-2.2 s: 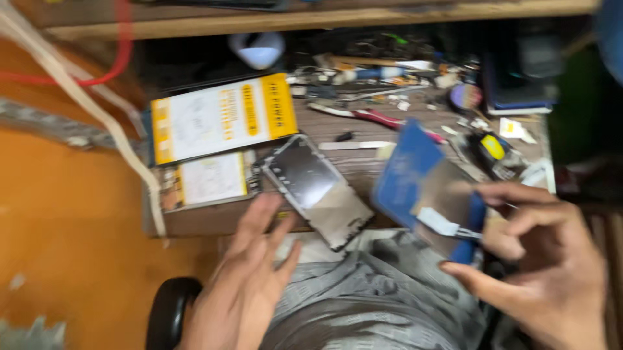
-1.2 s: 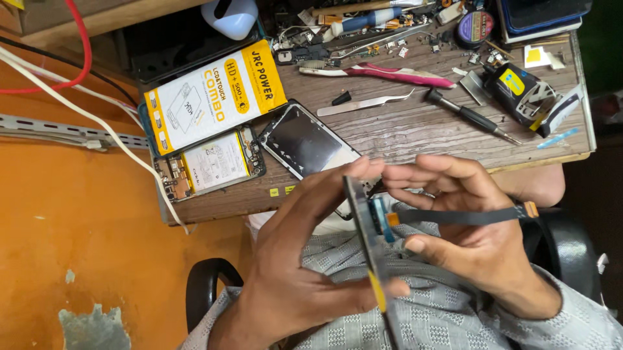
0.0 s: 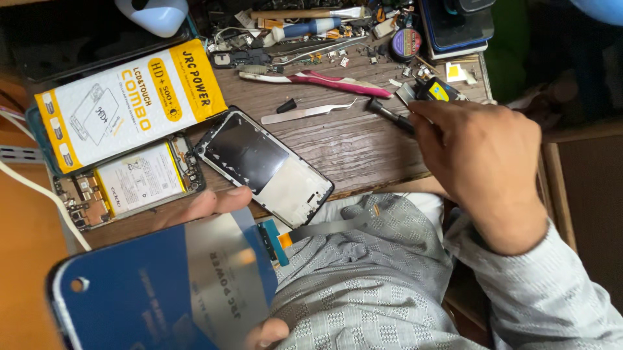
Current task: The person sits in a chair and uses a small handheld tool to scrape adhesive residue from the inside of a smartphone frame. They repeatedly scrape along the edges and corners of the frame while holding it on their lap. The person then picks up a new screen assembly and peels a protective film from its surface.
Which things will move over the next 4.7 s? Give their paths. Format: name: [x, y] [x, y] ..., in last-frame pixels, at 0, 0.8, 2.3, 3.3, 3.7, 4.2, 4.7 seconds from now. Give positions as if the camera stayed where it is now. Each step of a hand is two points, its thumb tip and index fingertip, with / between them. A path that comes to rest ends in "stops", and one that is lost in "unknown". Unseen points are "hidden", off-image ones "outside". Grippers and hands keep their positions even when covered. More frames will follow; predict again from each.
blue-backed phone screen assembly: [170, 287] [210, 294] [369, 318] [364, 315] [347, 311] [338, 312] [336, 312]
small metal razor blade: [406, 93] hidden [374, 226] [367, 232] stops
left hand: [306, 322]/[230, 197] [295, 320]/[218, 200] outside/[338, 243] outside/[333, 245] outside/[326, 237] outside/[319, 234] outside/[317, 237]
right hand: [414, 118]/[416, 108] [410, 87]/[428, 97] [374, 234]/[362, 217] [365, 238]/[362, 219] [362, 238]/[361, 224] stops

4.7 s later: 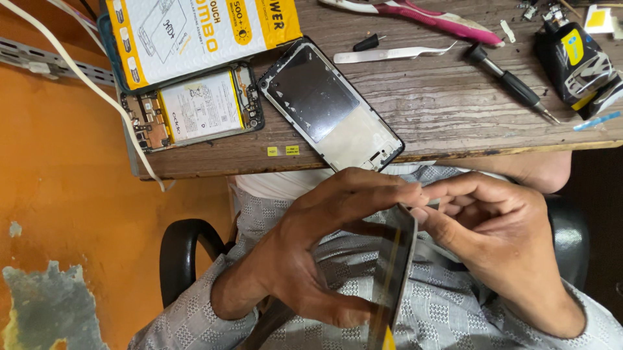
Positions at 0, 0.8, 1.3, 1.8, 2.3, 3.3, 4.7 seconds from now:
blue-backed phone screen assembly: [393, 282] [404, 280] [411, 281] [417, 282] [424, 282] [442, 285] [310, 173]
small metal razor blade: [433, 204] [435, 212] [440, 208] hidden hidden hidden [480, 113]
left hand: [369, 329]/[384, 199] [371, 330]/[389, 205] [371, 331]/[390, 208] [366, 330]/[393, 209] [369, 331]/[395, 211] [375, 330]/[396, 210] [341, 282]/[351, 128]
right hand: [426, 213]/[425, 195] [427, 216]/[426, 200] [430, 213]/[430, 198] [438, 228]/[431, 206] [435, 238]/[429, 212] [437, 249]/[448, 221] [439, 194]/[450, 151]

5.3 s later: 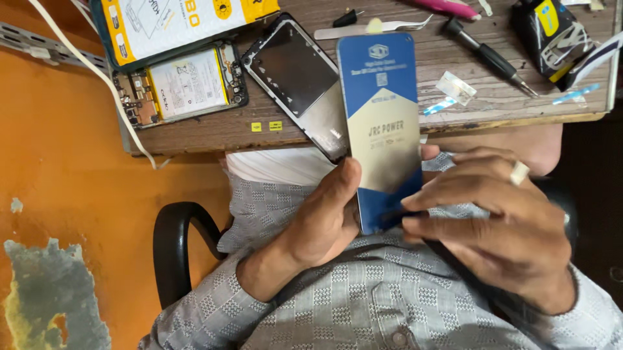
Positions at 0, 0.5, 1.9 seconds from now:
blue-backed phone screen assembly: [382, 131] [436, 110] [438, 92]
left hand: [344, 162]/[411, 142] [380, 146]/[423, 140] [411, 198]/[417, 131]
right hand: [402, 241]/[408, 223] [426, 189]/[435, 163] [418, 170]/[433, 148]

